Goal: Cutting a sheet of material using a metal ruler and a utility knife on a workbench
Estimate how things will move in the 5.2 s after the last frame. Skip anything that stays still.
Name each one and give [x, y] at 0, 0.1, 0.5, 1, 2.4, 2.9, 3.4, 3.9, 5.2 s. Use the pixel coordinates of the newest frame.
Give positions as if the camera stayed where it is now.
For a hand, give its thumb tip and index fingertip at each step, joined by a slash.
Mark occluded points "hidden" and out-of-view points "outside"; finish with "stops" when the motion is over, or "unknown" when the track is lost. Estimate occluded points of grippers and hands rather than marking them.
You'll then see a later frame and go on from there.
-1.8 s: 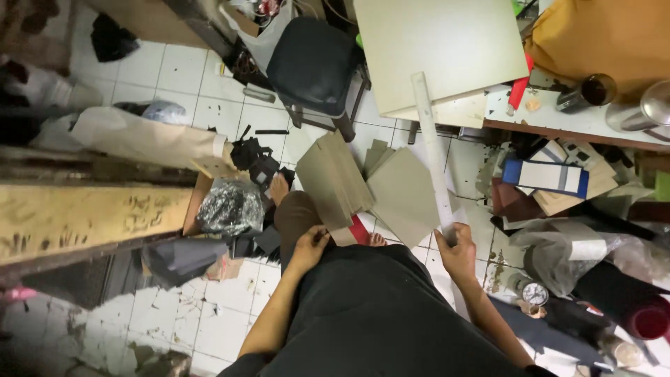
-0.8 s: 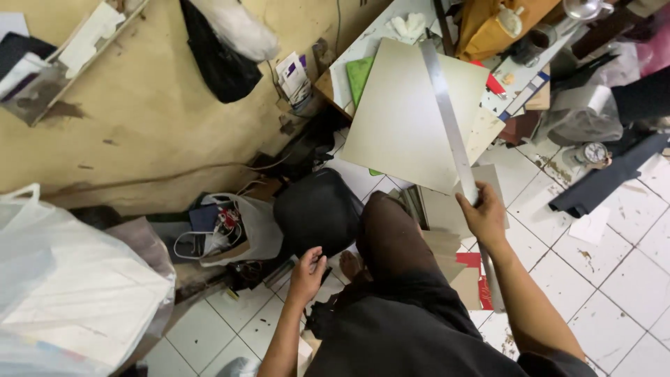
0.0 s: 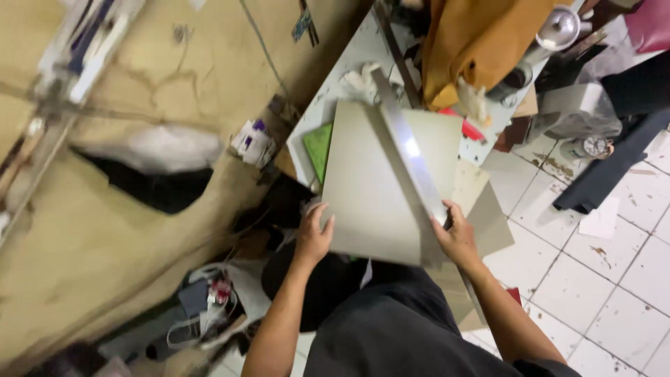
long metal ruler: [431, 199] [429, 191] [406, 180] [409, 183] [409, 183] [417, 187] [426, 215] [438, 226] [445, 238]
left hand: [333, 216]/[326, 203] [342, 194]/[334, 179] [353, 156]/[331, 140] [356, 155]/[333, 138] [356, 160]/[336, 143] [339, 175]/[324, 151] [305, 191]/[290, 166] [304, 147]/[299, 134] [302, 138]/[300, 132]
right hand: [435, 219]/[444, 202] [430, 209]/[440, 192] [419, 200]/[428, 184] [418, 197]/[428, 183] [419, 195]/[427, 178] [415, 201]/[425, 185] [414, 233]/[428, 224] [425, 250]/[441, 246] [435, 265]/[450, 260]

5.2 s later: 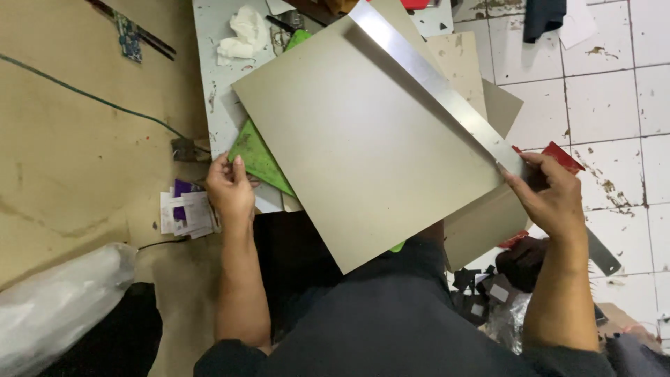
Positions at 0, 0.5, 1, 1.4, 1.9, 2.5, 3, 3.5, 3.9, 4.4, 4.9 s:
long metal ruler: [487, 138] [481, 180] [435, 168] [419, 155] [407, 158] [399, 152] stops
left hand: [236, 159]/[230, 153] [239, 151]/[238, 151] [238, 139]/[239, 148] [236, 141]/[227, 141] [307, 239]/[300, 219] [332, 279]/[315, 238] [322, 272]/[314, 232] [250, 100]/[231, 86] [247, 91]/[228, 80] [255, 87]/[233, 76] [276, 70]/[266, 45]
right hand: [505, 177]/[519, 156] [490, 220]/[502, 198] [447, 208]/[461, 189] [428, 190]/[441, 171] [420, 181]/[433, 160] [473, 174]/[488, 160] [470, 174]/[485, 160] [408, 49]/[420, 28] [409, 41]/[423, 19] [414, 45]/[426, 27] [443, 169]/[453, 115]

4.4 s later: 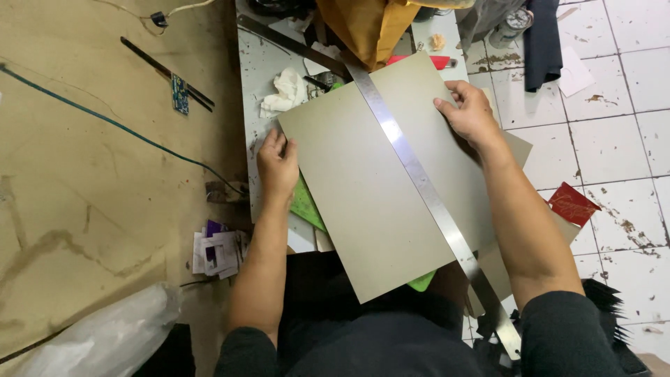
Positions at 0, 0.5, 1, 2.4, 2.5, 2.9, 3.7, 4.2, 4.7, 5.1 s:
long metal ruler: [429, 194] [429, 194] [429, 194] [380, 206] stops
left hand: [295, 139]/[274, 129] [315, 124]/[307, 103] [324, 111]/[320, 100] [345, 153]/[340, 127] stops
right hand: [436, 101]/[446, 87] [473, 213]/[479, 163] [486, 254]/[474, 217] [420, 317]/[427, 282] [419, 316]/[426, 282] [416, 317]/[424, 282] [418, 315]/[425, 281] [422, 312]/[431, 280] stops

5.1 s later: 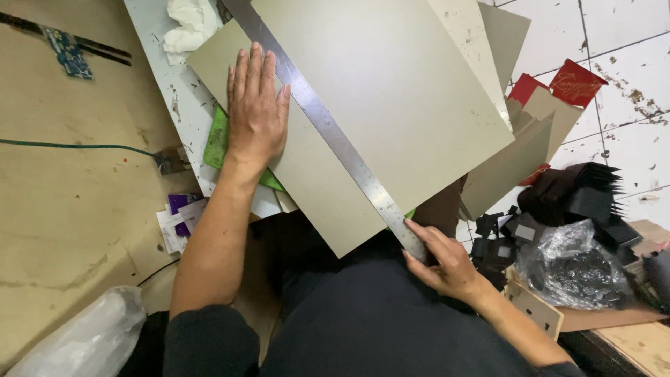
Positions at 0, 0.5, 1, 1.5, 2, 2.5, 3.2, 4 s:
left hand: [286, 87]/[269, 52] [287, 88]/[269, 53] [286, 88]/[268, 54] [285, 90]/[267, 55] [286, 90]/[268, 54] [285, 91]/[267, 55] [281, 89]/[266, 54] [309, 222]/[313, 227]
right hand: [404, 254]/[408, 220] [404, 254]/[408, 221] [403, 256]/[406, 222] [403, 257]/[405, 222] [402, 258]/[405, 222] [401, 258]/[406, 225] [425, 237]/[431, 210] [497, 128]/[499, 117]

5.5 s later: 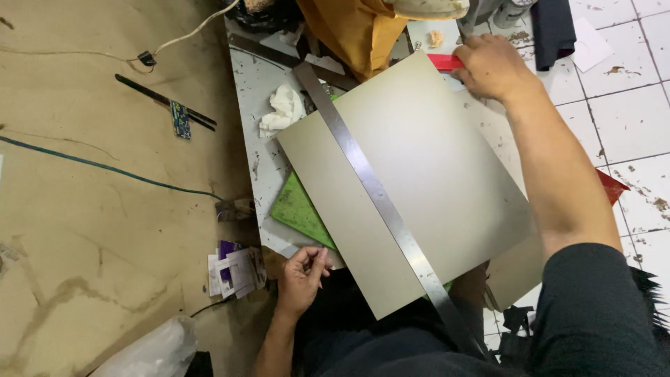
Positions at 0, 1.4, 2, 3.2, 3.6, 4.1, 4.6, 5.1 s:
red utility knife: [444, 62] [418, 257] [416, 265] [417, 259] [420, 260] [422, 259] [461, 297] [449, 307]
left hand: [325, 254]/[327, 258] [422, 246]/[427, 240] [409, 239]/[418, 209] [418, 244]/[426, 238] [418, 250]/[426, 236] [425, 240]/[432, 236] [387, 188]/[349, 134] [384, 204]/[344, 135]
right hand: [454, 72]/[461, 59] [426, 257]/[407, 259] [417, 259]/[406, 264] [427, 240]/[398, 252] [426, 241]/[402, 254] [431, 240]/[408, 267] [439, 313]/[444, 273] [438, 313]/[440, 274]

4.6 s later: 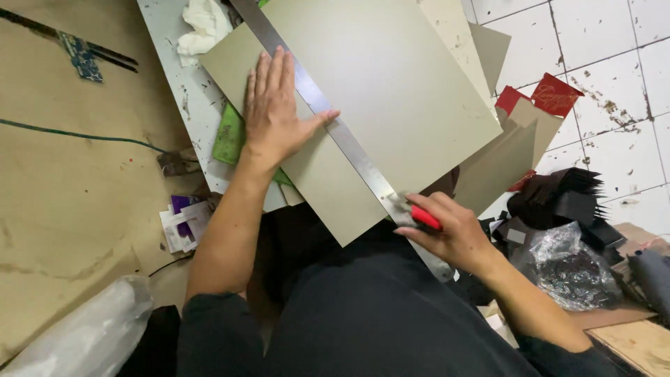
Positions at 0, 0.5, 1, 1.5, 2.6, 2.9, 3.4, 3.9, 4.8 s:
long metal ruler: [340, 134] [338, 131] [340, 132] [345, 137] [341, 138] [340, 136] [339, 133] [329, 123] [323, 116]
red utility knife: [421, 216] [412, 229] [412, 230] [413, 230] [410, 231] [411, 231] [398, 156] [284, 22] [283, 31]
left hand: [338, 112]/[287, 52] [337, 131]/[280, 53] [336, 131]/[280, 54] [336, 131]/[281, 54] [336, 131]/[280, 56] [336, 131]/[280, 56] [340, 138]/[283, 60] [338, 149]/[285, 59] [338, 150]/[284, 63]
right hand: [402, 235]/[404, 195] [403, 236]/[402, 198] [404, 239]/[402, 198] [403, 237]/[403, 198] [402, 239]/[400, 201] [403, 240]/[401, 201] [395, 177]/[392, 130] [304, 56]/[291, 22] [302, 63]/[285, 33]

